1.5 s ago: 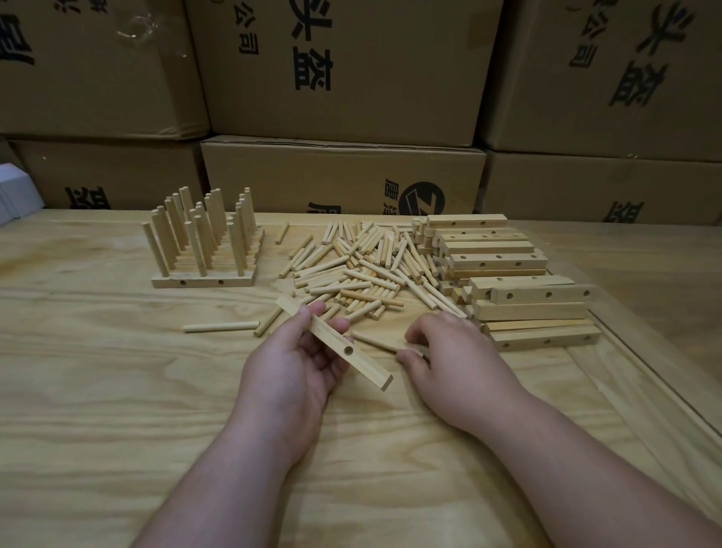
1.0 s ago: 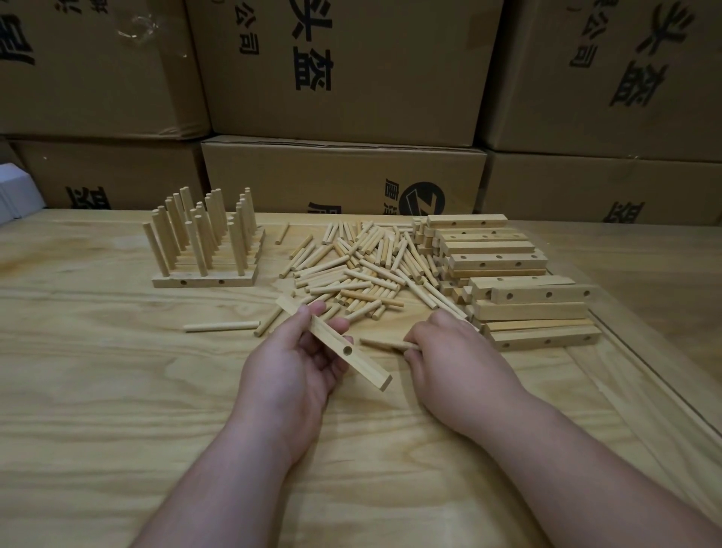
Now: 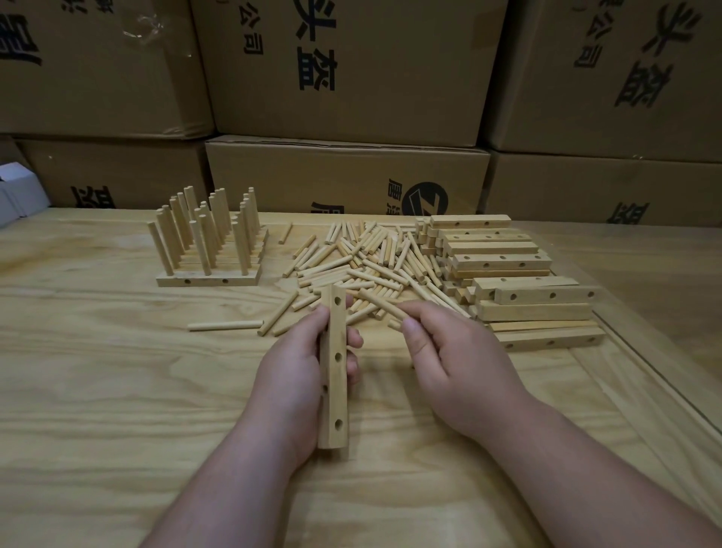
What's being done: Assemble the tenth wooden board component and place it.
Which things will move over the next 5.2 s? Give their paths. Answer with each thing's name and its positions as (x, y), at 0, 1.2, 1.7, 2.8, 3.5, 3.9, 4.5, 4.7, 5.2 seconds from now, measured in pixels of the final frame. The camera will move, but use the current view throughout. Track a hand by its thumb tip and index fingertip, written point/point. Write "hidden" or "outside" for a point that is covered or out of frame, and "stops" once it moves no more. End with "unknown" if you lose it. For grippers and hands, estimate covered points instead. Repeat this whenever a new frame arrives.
wooden bar with holes: (334, 367) (345, 387) (348, 410) (357, 422) (359, 421) (360, 422) (357, 419) (356, 417) (346, 349)
wooden dowel: (389, 307) (400, 322) (381, 336) (391, 344) (377, 343) (379, 343) (374, 342) (376, 339) (383, 266)
wooden dowel: hidden hidden hidden (404, 344) (407, 323) (413, 320) (408, 320) (415, 319) (495, 279)
left hand: (325, 304)/(360, 299) (359, 302)/(374, 347) (327, 299)/(365, 378) (350, 309)/(380, 375) (346, 310)/(373, 379) (349, 311)/(372, 381) (346, 308)/(371, 377) (348, 307)/(372, 380) (331, 301)/(368, 334)
right hand: (407, 321)/(390, 310) (391, 314)/(403, 334) (374, 326)/(390, 352) (391, 343)/(398, 361) (377, 333)/(405, 369) (376, 334)/(392, 359) (374, 331)/(395, 361) (375, 330)/(387, 354) (499, 218)/(444, 269)

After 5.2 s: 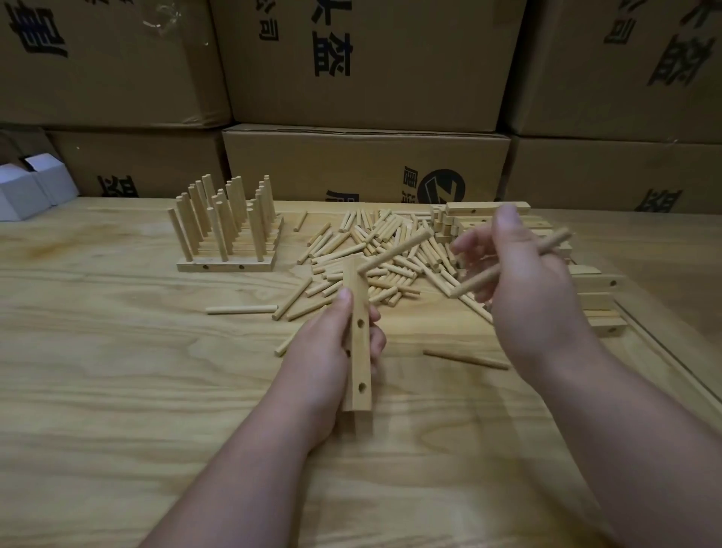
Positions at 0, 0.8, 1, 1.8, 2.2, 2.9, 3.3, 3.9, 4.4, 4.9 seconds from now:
wooden bar with holes: (358, 333) (350, 325) (355, 329) (355, 332) (372, 341) stops
wooden dowel: (395, 251) (382, 244) (393, 250) (388, 251) (425, 269) (415, 268) (409, 264) stops
wooden dowel: (510, 263) (405, 301) (412, 308) (405, 320) (426, 325) (414, 333) (403, 332) (405, 330) stops
left hand: (343, 285)/(379, 319) (339, 284)/(372, 309) (339, 281)/(373, 312) (339, 283)/(363, 308) (369, 292)/(394, 309) (355, 295)/(379, 314) (350, 293)/(374, 303) (349, 291)/(375, 311) stops
right hand: (514, 200)/(457, 254) (397, 306)/(398, 302) (387, 304)/(389, 318) (380, 304)/(381, 332) (392, 321)/(395, 327) (385, 326)/(403, 361) (380, 322)/(411, 361) (384, 323)/(410, 368) (383, 324)/(406, 366) (383, 323)/(395, 355)

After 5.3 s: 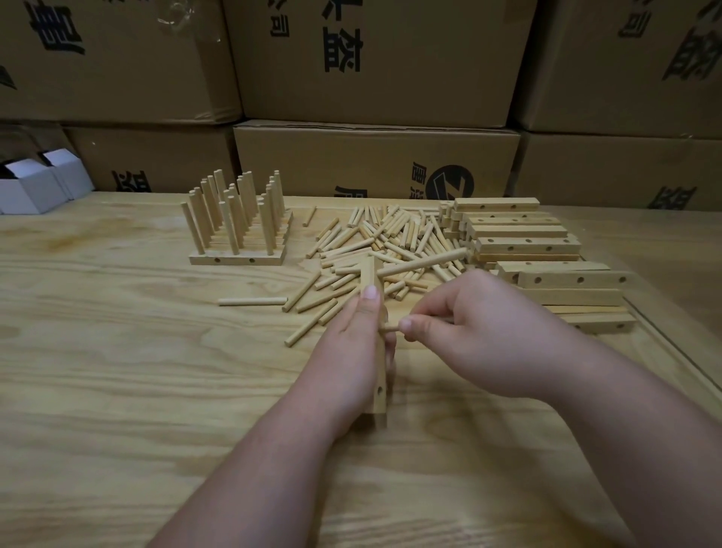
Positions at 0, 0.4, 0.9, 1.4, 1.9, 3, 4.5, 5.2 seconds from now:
wooden bar with holes: (378, 334) (379, 333) (386, 305) (357, 293) (356, 292) (356, 291) (358, 295) (351, 288)
wooden dowel: (422, 262) (421, 262) (442, 241) (387, 218) (386, 221) (385, 215) (398, 233) (388, 229)
wooden dowel: (422, 324) (423, 324) (437, 297) (403, 266) (402, 268) (405, 265) (409, 285) (401, 280)
wooden dowel: (446, 344) (446, 344) (446, 344) (455, 351) (415, 342) (411, 321) (407, 340) (402, 341)
left hand: (363, 282)/(395, 311) (362, 283)/(395, 319) (378, 280)/(411, 321) (344, 274)/(389, 307) (340, 273)/(380, 308) (341, 276)/(384, 289) (347, 276)/(387, 301) (341, 279)/(381, 304)
right hand: (394, 319)/(408, 355) (393, 317)/(403, 351) (412, 279)/(410, 302) (455, 354)/(458, 353) (406, 340)/(410, 347) (396, 332)/(388, 336) (388, 350)/(380, 359) (377, 338)/(387, 358)

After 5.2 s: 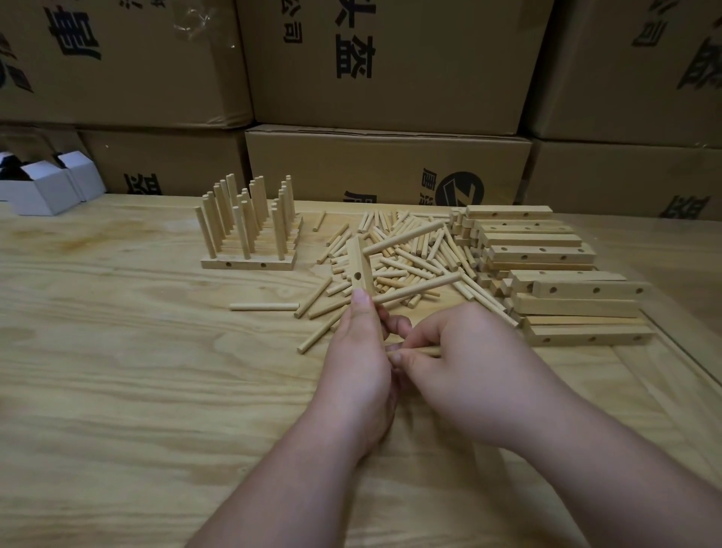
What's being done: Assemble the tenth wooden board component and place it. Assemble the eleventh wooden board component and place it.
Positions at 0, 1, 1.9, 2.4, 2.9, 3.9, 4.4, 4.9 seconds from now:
wooden bar with holes: (365, 296) (376, 298) (348, 302) (328, 287) hidden hidden (246, 272) (246, 272)
wooden dowel: (404, 237) (418, 244) (347, 233) (311, 216) hidden hidden (203, 238) (203, 238)
wooden dowel: (416, 288) (425, 295) (378, 259) (355, 245) hidden hidden (240, 237) (240, 237)
wooden dowel: (423, 353) (426, 354) (416, 292) (402, 276) hidden hidden (278, 240) (278, 240)
left hand: (356, 287)/(396, 312) (365, 285)/(402, 313) (331, 290)/(398, 280) (320, 283)/(368, 268) unknown
right hand: (393, 348)/(403, 368) (393, 352)/(394, 373) (444, 275)/(438, 294) (363, 327)/(361, 315) unknown

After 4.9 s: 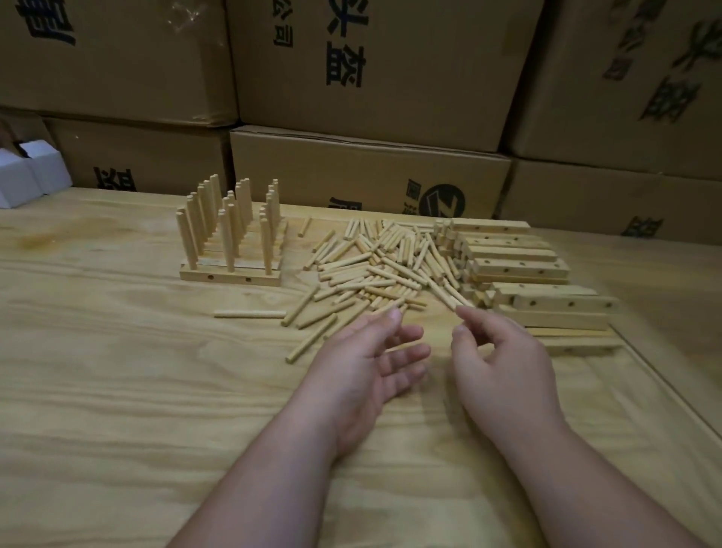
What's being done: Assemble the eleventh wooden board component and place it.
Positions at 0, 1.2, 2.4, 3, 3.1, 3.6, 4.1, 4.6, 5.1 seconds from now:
wooden bar with holes: (564, 333) (436, 355) (352, 358) (320, 348) (322, 348) (330, 349) (334, 348) (343, 345) (366, 358)
small bunch of wooden dowels: hidden hidden hidden hidden hidden hidden hidden (457, 236) (427, 307)

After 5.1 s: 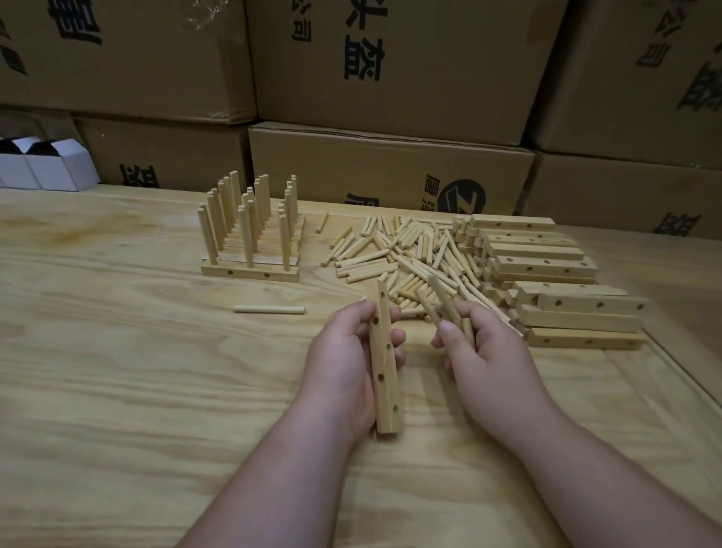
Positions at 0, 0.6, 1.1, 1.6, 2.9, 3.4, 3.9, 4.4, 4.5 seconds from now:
wooden bar with holes: (382, 356) (383, 356) (386, 356) (393, 379) (407, 392) (407, 395) (414, 399) stops
small bunch of wooden dowels: (447, 305) (449, 308) (431, 309) (453, 320) (464, 321) (452, 320) (439, 320) (456, 317) (449, 317)
wooden dowel: (435, 318) (453, 341) stops
left hand: (375, 303)/(402, 313) (376, 294)/(387, 303) (384, 296)/(401, 307) (394, 286)/(416, 309) (404, 294)/(428, 347) (388, 294)/(420, 344) (396, 294)/(435, 351) (408, 300)/(428, 361) (400, 297)/(420, 366)
right hand: (443, 323)/(433, 316) (448, 316)/(441, 294) (435, 320)/(428, 308) (458, 326)/(442, 304) (446, 331)/(453, 318) (438, 318)/(449, 341) stops

